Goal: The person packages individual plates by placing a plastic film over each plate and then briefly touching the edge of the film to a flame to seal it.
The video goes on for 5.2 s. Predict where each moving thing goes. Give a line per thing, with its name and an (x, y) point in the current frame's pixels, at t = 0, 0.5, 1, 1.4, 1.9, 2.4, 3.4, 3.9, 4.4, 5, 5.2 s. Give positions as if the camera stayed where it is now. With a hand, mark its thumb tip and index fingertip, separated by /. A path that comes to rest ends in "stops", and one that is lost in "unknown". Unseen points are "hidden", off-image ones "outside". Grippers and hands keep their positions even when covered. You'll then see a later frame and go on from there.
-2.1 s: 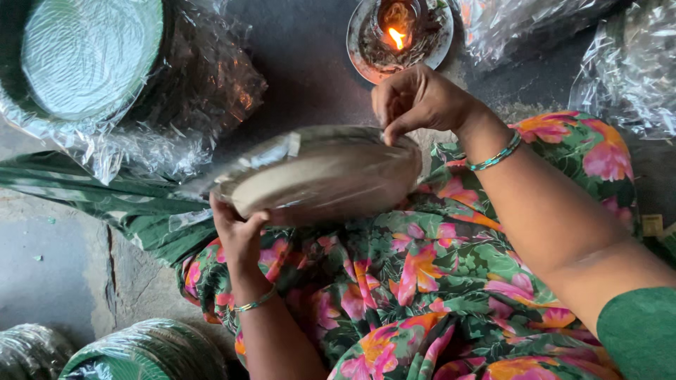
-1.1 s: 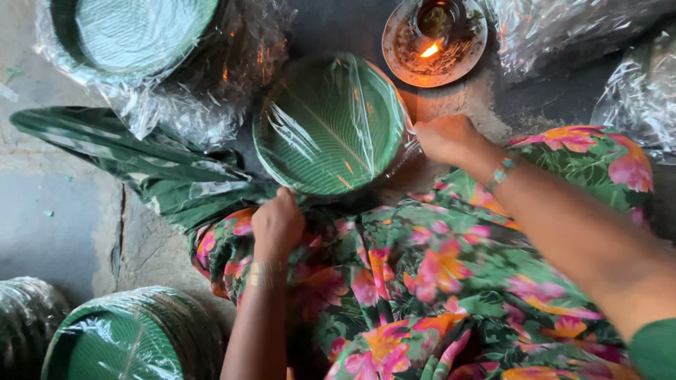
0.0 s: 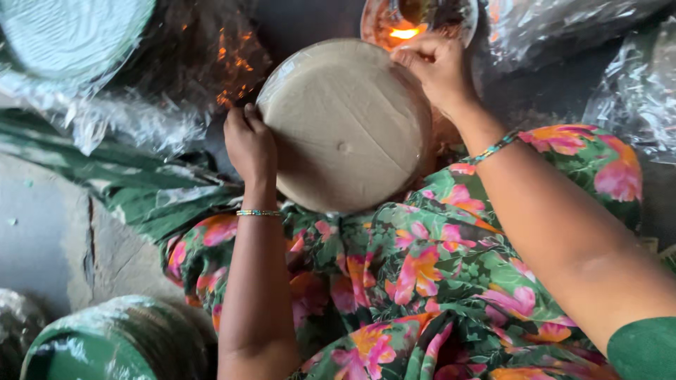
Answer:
green leaf-pattern plate with clear film: (343, 127) (362, 126) (360, 169) (366, 159) (351, 117) (209, 240) outside stops
green leaf-pattern plate with clear film: (66, 26) (66, 26) (66, 26) (66, 26) (66, 26) hidden hidden hidden (169, 179) (278, 143) (290, 128)
left hand: (248, 104)/(248, 117) (272, 106)/(268, 115) (327, 129)/(320, 113) (271, 93)/(268, 85) (288, 149)/(273, 148) (201, 284)/(127, 289) (92, 302)/(4, 325) unknown
right hand: (397, 55)/(399, 54) (414, 44)/(427, 36) (368, 107)/(359, 102) (364, 86)/(371, 79) (417, 41)/(414, 43) (300, 220)/(267, 201) (159, 260)/(137, 263) (250, 157)/(242, 154) (315, 83)/(291, 59) (405, 164)/(403, 155) (368, 136)/(381, 101)

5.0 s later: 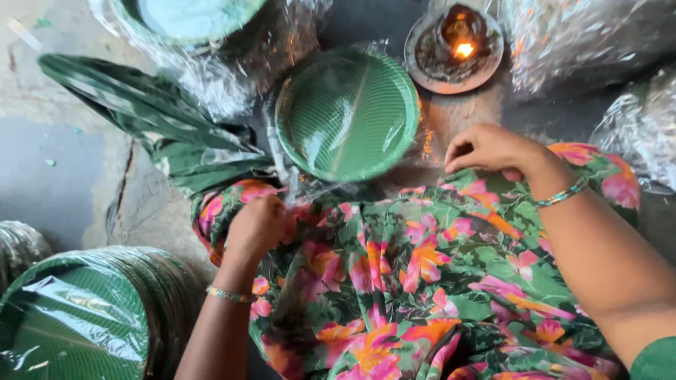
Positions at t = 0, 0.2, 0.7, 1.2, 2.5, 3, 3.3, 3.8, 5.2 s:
green leaf-pattern plate with clear film: (346, 116) (350, 113) (357, 109) (366, 162) (395, 133) (385, 130) (390, 146) (379, 150) (350, 121)
left hand: (280, 199)/(276, 202) (309, 158)/(280, 158) (326, 164)/(322, 171) (282, 206)/(273, 208) (358, 52)/(352, 57) (337, 58)/(335, 50) (346, 83)/(348, 76) (271, 89)/(289, 94) (335, 163)/(291, 131)
right hand: (448, 160)/(447, 153) (412, 136)/(429, 110) (412, 136)/(411, 135) (490, 139)/(471, 124) (456, 78)/(463, 74) (446, 88)/(455, 78) (422, 114)/(415, 97) (381, 93)/(377, 89) (448, 95)/(448, 76)

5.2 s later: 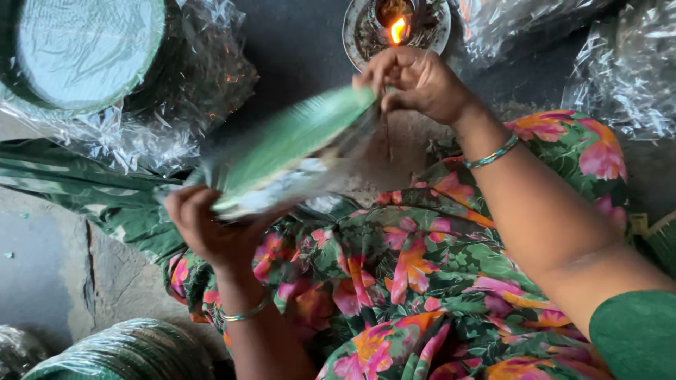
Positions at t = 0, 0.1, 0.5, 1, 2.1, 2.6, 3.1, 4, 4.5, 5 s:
green leaf-pattern plate with clear film: (290, 156) (287, 126) (307, 110) (360, 191) (360, 124) (325, 157) (356, 165) (329, 142) (115, 282) outside
left hand: (287, 206)/(228, 190) (302, 203)/(267, 183) (280, 194)/(268, 189) (180, 205)/(181, 212) (278, 93)/(275, 101) (242, 116)/(237, 107) (312, 86)/(309, 86) (264, 164)/(239, 143) outside outside
right hand: (386, 105)/(381, 83) (379, 82)/(368, 64) (392, 134)/(398, 133) (491, 82)/(458, 67) (411, 42)/(425, 36) (365, 95)/(362, 95) (355, 107)/(355, 101) (403, 79)/(397, 72) (164, 319)/(139, 334) outside

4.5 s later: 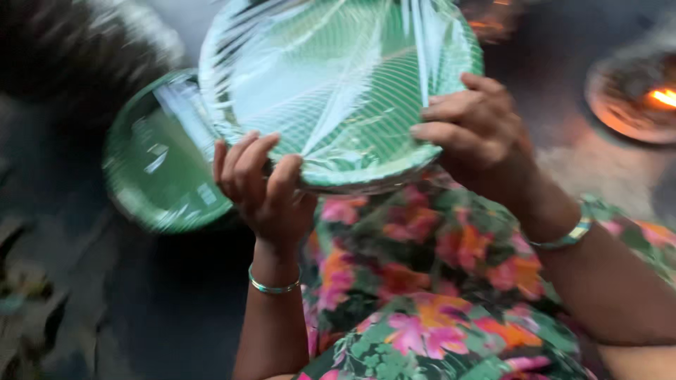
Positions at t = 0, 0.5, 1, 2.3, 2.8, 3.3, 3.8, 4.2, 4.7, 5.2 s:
green leaf-pattern plate with clear film: (340, 84) (204, 161) (184, 116) stops
green leaf-pattern plate with clear film: (470, 8) (470, 8) (470, 8) (470, 8) (470, 8) (470, 8) outside (534, 143) (546, 81) (528, 94)
left hand: (307, 161)/(297, 160) (230, 266)/(218, 256) outside outside/(517, 363) (446, 99)/(434, 43) outside outside outside (415, 123)/(423, 124) (477, 129)/(459, 129)
right hand: (423, 141)/(418, 134) (288, 205)/(258, 195) (645, 223)/(647, 211) (642, 329)/(640, 316) (611, 271)/(609, 257) (586, 216)/(582, 200) (600, 165)/(601, 143) outside (613, 179)/(611, 174) (542, 169)/(539, 174)

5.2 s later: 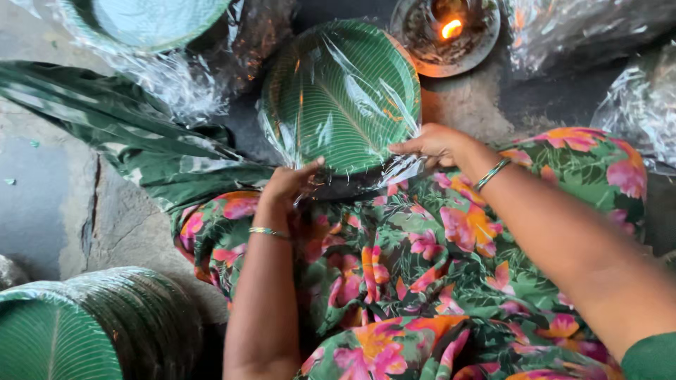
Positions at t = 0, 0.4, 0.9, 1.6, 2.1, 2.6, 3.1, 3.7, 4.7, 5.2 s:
green leaf-pattern plate with clear film: (341, 98) (342, 109) (418, 154) (373, 123) (377, 131) (367, 155) (366, 161) (373, 134) (318, 137) (329, 103)
left hand: (318, 158)/(307, 165) (300, 175)/(304, 177) (228, 111)/(228, 107) (307, 55)/(304, 57) (329, 54)/(325, 50) (302, 91)/(304, 86) (252, 103)/(271, 104) (327, 155)/(309, 151) (288, 182)/(255, 169) (291, 180)/(271, 165)
right hand: (394, 148)/(398, 149) (422, 119)/(416, 114) (391, 98)/(385, 104) (428, 56)/(429, 57) (440, 57)/(450, 54) (388, 108)/(375, 108) (334, 113)/(334, 108) (442, 64)/(441, 65) (437, 84)/(425, 75) (409, 143)/(415, 140)

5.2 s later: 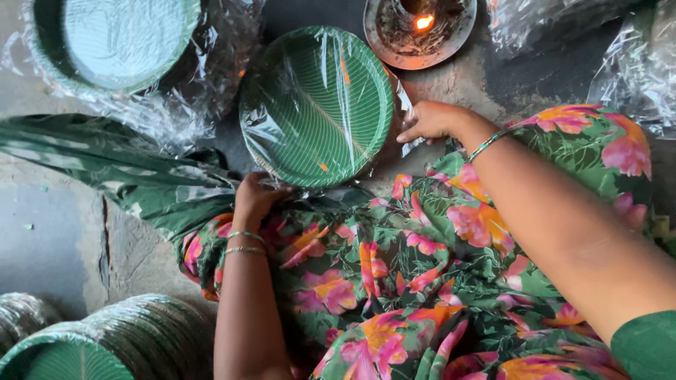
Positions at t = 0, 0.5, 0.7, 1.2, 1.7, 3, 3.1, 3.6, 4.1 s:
green leaf-pattern plate with clear film: (317, 108) (348, 201) (416, 184) (352, 130) (373, 114) (373, 157) (368, 137) (359, 118) (296, 185)
left hand: (289, 190)/(268, 177) (224, 255)/(220, 247) (194, 147)/(197, 148) (248, 103)/(249, 112) (289, 86)/(286, 98) (282, 92)/(290, 91) (259, 104)/(273, 112) (299, 151)/(286, 150) (270, 223)/(198, 201)
right hand: (401, 138)/(407, 134) (488, 129)/(472, 118) (417, 61)/(413, 63) (406, 58)/(414, 53) (426, 39)/(439, 33) (368, 96)/(381, 87) (389, 58)/(401, 56) (417, 43)/(417, 46) (388, 156)/(368, 140)

